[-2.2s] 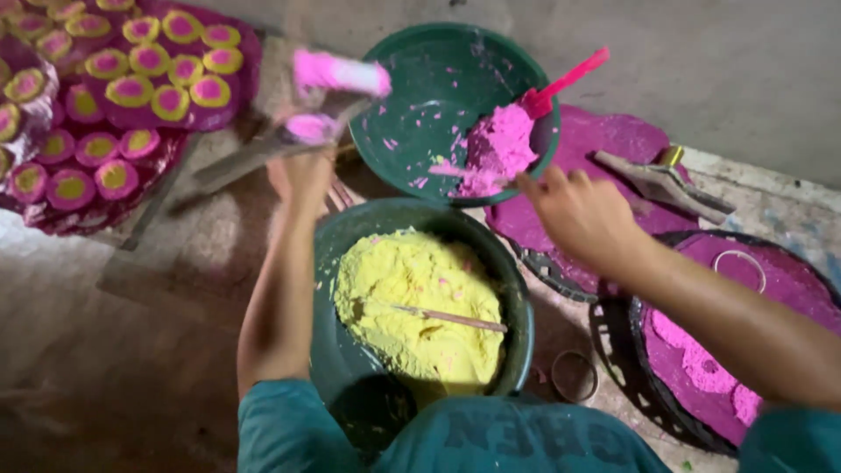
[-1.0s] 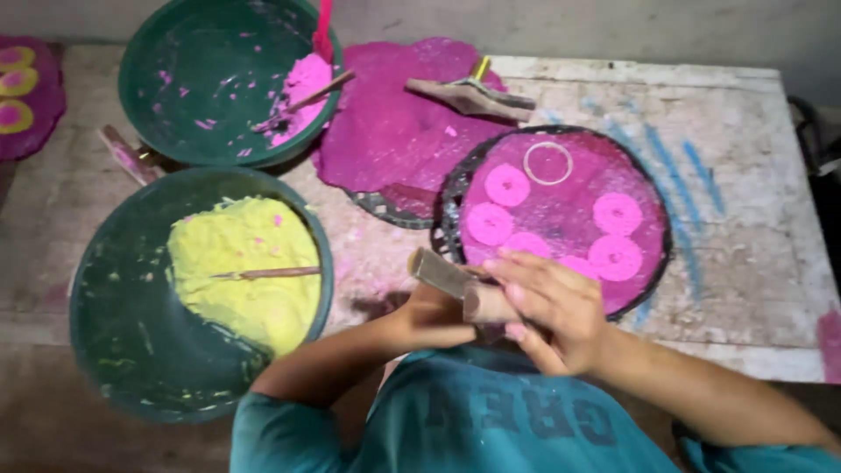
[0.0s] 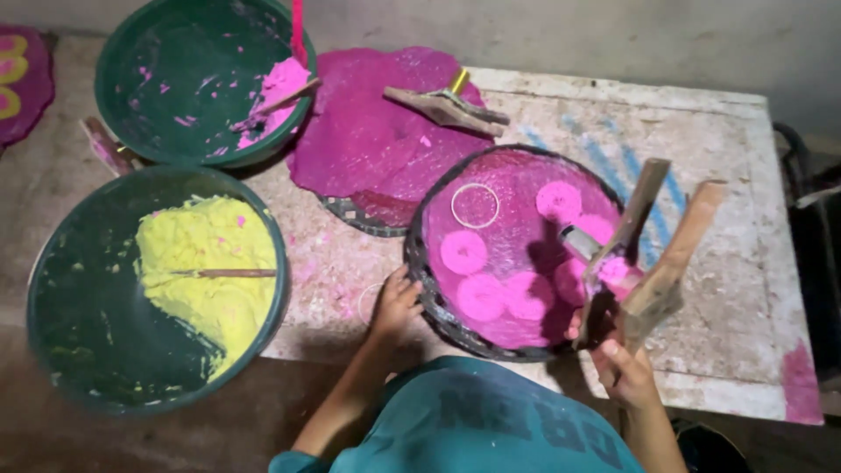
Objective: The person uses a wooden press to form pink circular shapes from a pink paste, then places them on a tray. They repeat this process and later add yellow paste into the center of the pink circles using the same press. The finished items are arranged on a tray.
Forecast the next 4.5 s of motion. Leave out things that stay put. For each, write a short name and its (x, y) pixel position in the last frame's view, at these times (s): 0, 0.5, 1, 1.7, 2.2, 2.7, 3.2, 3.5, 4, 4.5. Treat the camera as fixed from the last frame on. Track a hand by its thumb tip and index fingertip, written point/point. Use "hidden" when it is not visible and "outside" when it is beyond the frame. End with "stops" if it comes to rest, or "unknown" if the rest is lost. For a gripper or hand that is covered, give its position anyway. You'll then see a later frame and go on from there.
wooden press plunger with white piston: (654, 296) (632, 281) (613, 283) (523, 238) (497, 242) (487, 230) (497, 228) (531, 239) (617, 275) (653, 290)
wooden press base with silver barrel: (605, 269) (580, 258) (565, 263) (495, 265) (474, 261) (459, 238) (464, 226) (487, 221) (573, 253) (611, 268)
thin white ring: (474, 206) (474, 206) (469, 250) (468, 262) (468, 262) (468, 262) (468, 262) (468, 262) (477, 259) (480, 256)
left hand: (417, 281)/(407, 263) (430, 299)/(422, 266) (460, 287)/(469, 271) (420, 175)/(439, 173) (406, 192)/(418, 191) (405, 167)/(415, 173) (417, 169)/(429, 169) (451, 256)/(454, 248) (468, 289)/(474, 285) (465, 277)/(476, 272)
right hand: (611, 348)/(591, 307) (595, 331)/(578, 295) (588, 334)/(569, 308) (565, 256)/(549, 294) (525, 253)/(544, 299) (514, 246)/(521, 266) (522, 243)/(530, 253) (556, 265)/(535, 257) (626, 314)/(581, 305) (662, 330)/(598, 317)

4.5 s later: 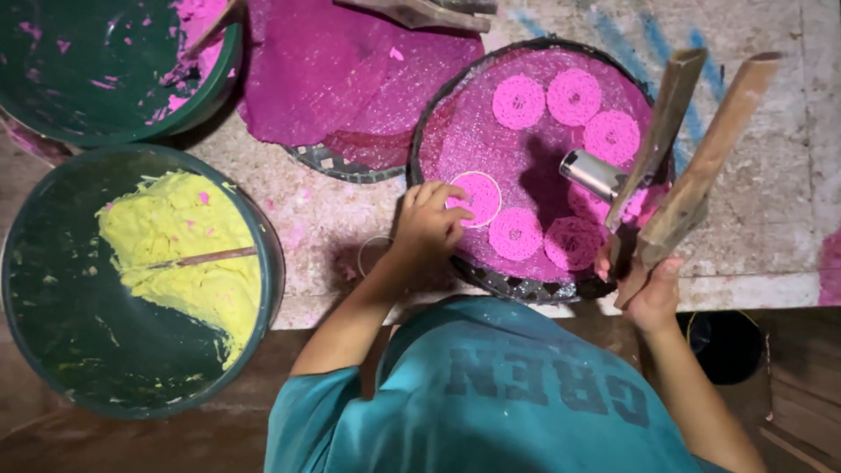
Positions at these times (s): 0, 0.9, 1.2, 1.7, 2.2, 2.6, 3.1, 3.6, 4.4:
wooden press plunger with white piston: (675, 217) (727, 230) (762, 239) (608, 193) (545, 166) (557, 149) (564, 154) (587, 139) (750, 199)
wooden press base with silver barrel: (626, 194) (678, 210) (709, 219) (569, 206) (517, 186) (519, 163) (531, 171) (537, 128) (710, 188)
thin white ring: (473, 198) (481, 180) (537, 169) (530, 188) (530, 188) (530, 188) (530, 188) (530, 188) (550, 177)
left hand: (458, 225)/(470, 219) (484, 217)/(464, 138) (537, 206)/(540, 120) (526, 101)/(563, 86) (456, 100)/(469, 115) (470, 77)/(481, 97) (481, 90)/(486, 107) (496, 115)/(529, 125) (576, 192)/(580, 160)
right hand: (686, 266)/(611, 249) (726, 281)/(648, 247) (753, 294)/(670, 253) (653, 213)/(625, 256) (583, 177)/(595, 212) (589, 166)/(604, 175) (600, 165)/(611, 186) (627, 159)/(628, 180) (763, 244)/(700, 224)

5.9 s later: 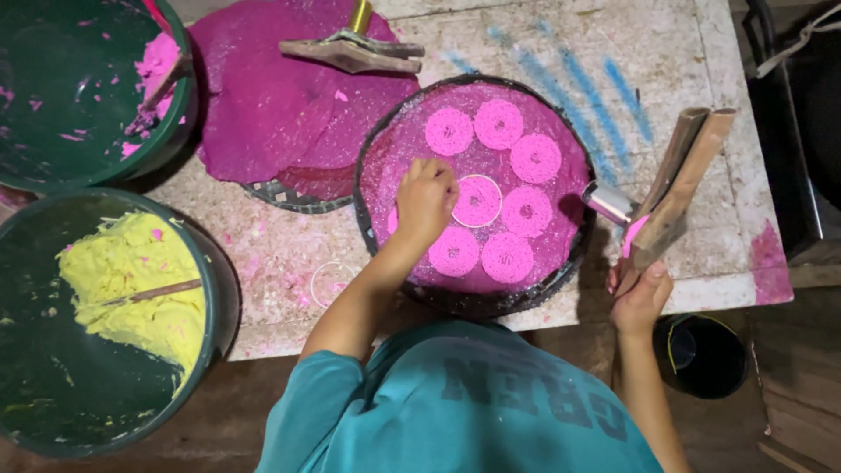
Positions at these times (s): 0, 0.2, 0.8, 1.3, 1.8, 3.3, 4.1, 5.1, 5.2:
wooden press plunger with white piston: (664, 223) (667, 226) (661, 226) (668, 228) (653, 226) outside outside outside outside
wooden press base with silver barrel: (631, 218) (631, 221) (629, 221) (634, 221) (617, 221) (68, 428) outside outside outside
thin white ring: (476, 200) (473, 201) (473, 201) (425, 169) (415, 151) stops
wooden stick coated with pink paste: (159, 89) (159, 89) (159, 89) (159, 89) (159, 89) (159, 89) (115, 75) (126, 119) (113, 124)
left hand: (453, 192)/(453, 190) (444, 198)/(452, 194) (482, 233)/(455, 162) (445, 202)/(394, 135) (329, 228)/(290, 204) (54, 408)/(86, 367) outside outside outside
right hand: (666, 269)/(625, 257) (667, 270)/(630, 256) (663, 267)/(623, 260) (670, 270)/(630, 260) (653, 270)/(612, 264) outside/(11, 407) (132, 95)/(120, 71) (124, 124)/(133, 123) (107, 128)/(113, 130)

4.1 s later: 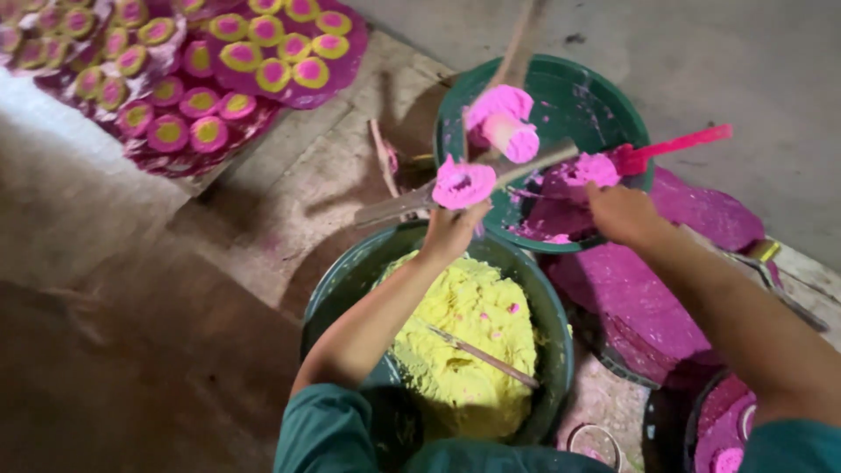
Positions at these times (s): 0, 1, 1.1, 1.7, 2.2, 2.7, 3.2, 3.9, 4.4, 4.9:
wooden press plunger with white piston: (499, 112) (509, 99) (506, 100) (553, 185) (549, 211) (541, 156) (558, 171) (565, 256) (559, 271) (507, 183)
wooden press base with silver barrel: (460, 187) (478, 156) (476, 157) (491, 241) (484, 261) (498, 232) (499, 240) (488, 306) (479, 328) (449, 271)
wooden stick coated with pink paste: (578, 187) (559, 221) (556, 221) (628, 239) (600, 312) (565, 328) (597, 299) (735, 367) (748, 388) (613, 311)
left hand: (485, 203)/(485, 189) (498, 168)/(486, 156) (497, 168)/(487, 156) (509, 254)/(497, 209) (496, 277)/(488, 256) (512, 241)/(525, 203) (515, 236)/(526, 213) (516, 310)/(519, 267) (515, 318)/(523, 283) (486, 260)/(474, 219)
right hand: (588, 215)/(595, 193) (575, 234)/(572, 233) (568, 232)/(560, 230) (659, 254)/(626, 235) (665, 361)/(613, 307) (585, 365)/(581, 325) (612, 328)/(602, 293) (675, 376)/(655, 341) (675, 398)/(647, 362) (647, 360)/(636, 316)

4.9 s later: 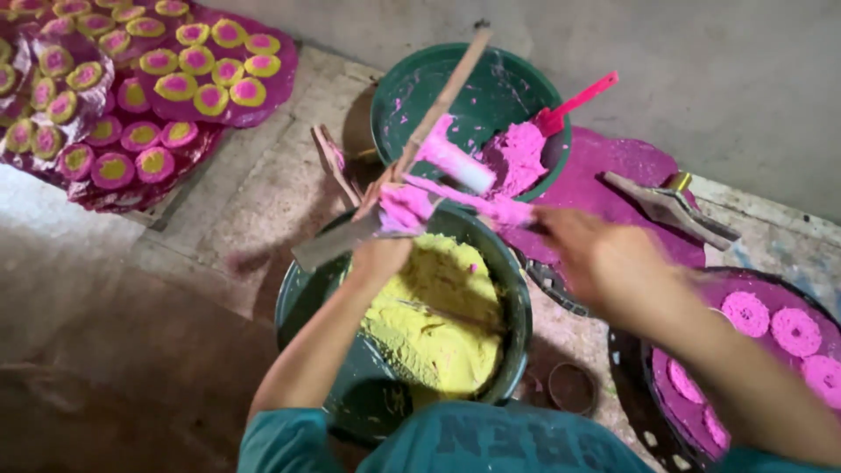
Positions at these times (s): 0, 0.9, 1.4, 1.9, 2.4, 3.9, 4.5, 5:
wooden press plunger with white piston: (428, 131) (445, 113) (430, 92) (358, 100) (578, 245) (309, 278) (488, 292) outside
wooden press base with silver barrel: (394, 217) (382, 180) (381, 179) (335, 150) (452, 292) (324, 315) (448, 315) (797, 444)
round black tray with magenta liner: (749, 374) (749, 374) (749, 374) (749, 374) (749, 374) (749, 374) (749, 374) (718, 394)
wooden stick coated with pink paste: (526, 215) (557, 164) (530, 143) (520, 185) (505, 194) (523, 157) (526, 180) (526, 180)
left hand: (424, 202)/(407, 168) (405, 204)/(399, 162) (407, 208)/(410, 178) (374, 170)/(363, 145) (483, 320)/(478, 298) (348, 303)/(338, 287) (478, 329)/(494, 302) (664, 320)/(664, 291)
right hand: (556, 247)/(541, 212) (566, 186)/(558, 160) (551, 157)/(548, 136) (537, 192)/(530, 179) (561, 239)/(543, 148) (520, 166)/(516, 150) (548, 354)/(499, 339) outside

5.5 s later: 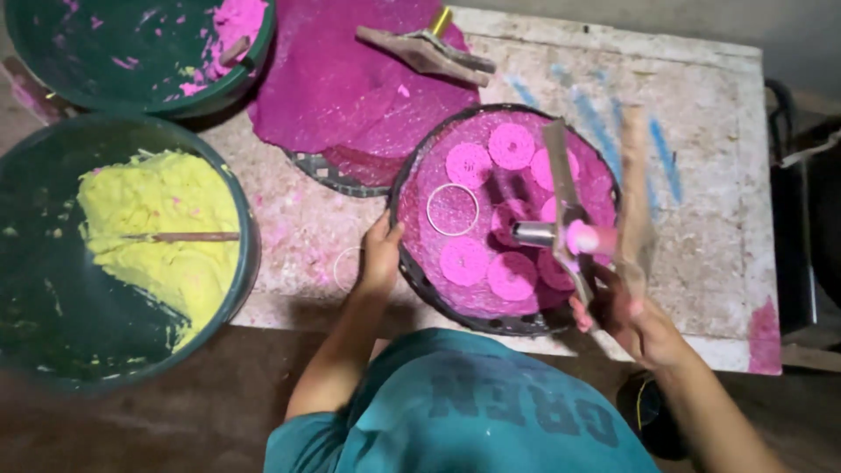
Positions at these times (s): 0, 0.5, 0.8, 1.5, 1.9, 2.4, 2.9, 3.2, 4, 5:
wooden press plunger with white piston: (633, 243) (514, 211) (513, 198) (501, 202) (478, 195) (502, 186) (526, 194) (585, 207) (625, 243) (574, 93)
wooden press base with silver barrel: (569, 236) (473, 243) (481, 226) (471, 218) (446, 203) (469, 192) (479, 165) (542, 191) (587, 224) (603, 94)
thin white ring: (452, 209) (452, 209) (452, 209) (452, 209) (452, 209) (452, 209) (452, 209) (452, 209) (458, 210) (354, 252)
left hand: (402, 221)/(398, 199) (393, 148)/(429, 119) (410, 144)/(424, 124) (413, 141)/(425, 140) (397, 124)/(404, 125) (415, 120)/(434, 116) (439, 209)/(442, 186) (439, 235)/(446, 197) (464, 256)/(437, 187) (359, 279)/(322, 227)
right hand: (638, 303)/(583, 261) (563, 247)/(526, 276) (559, 223)/(543, 258) (535, 221)/(537, 253) (508, 215)/(511, 245) (534, 210)/(529, 224) (546, 221)/(533, 208) (589, 246)/(554, 237) (622, 282)/(587, 259) (582, 121)/(623, 116)

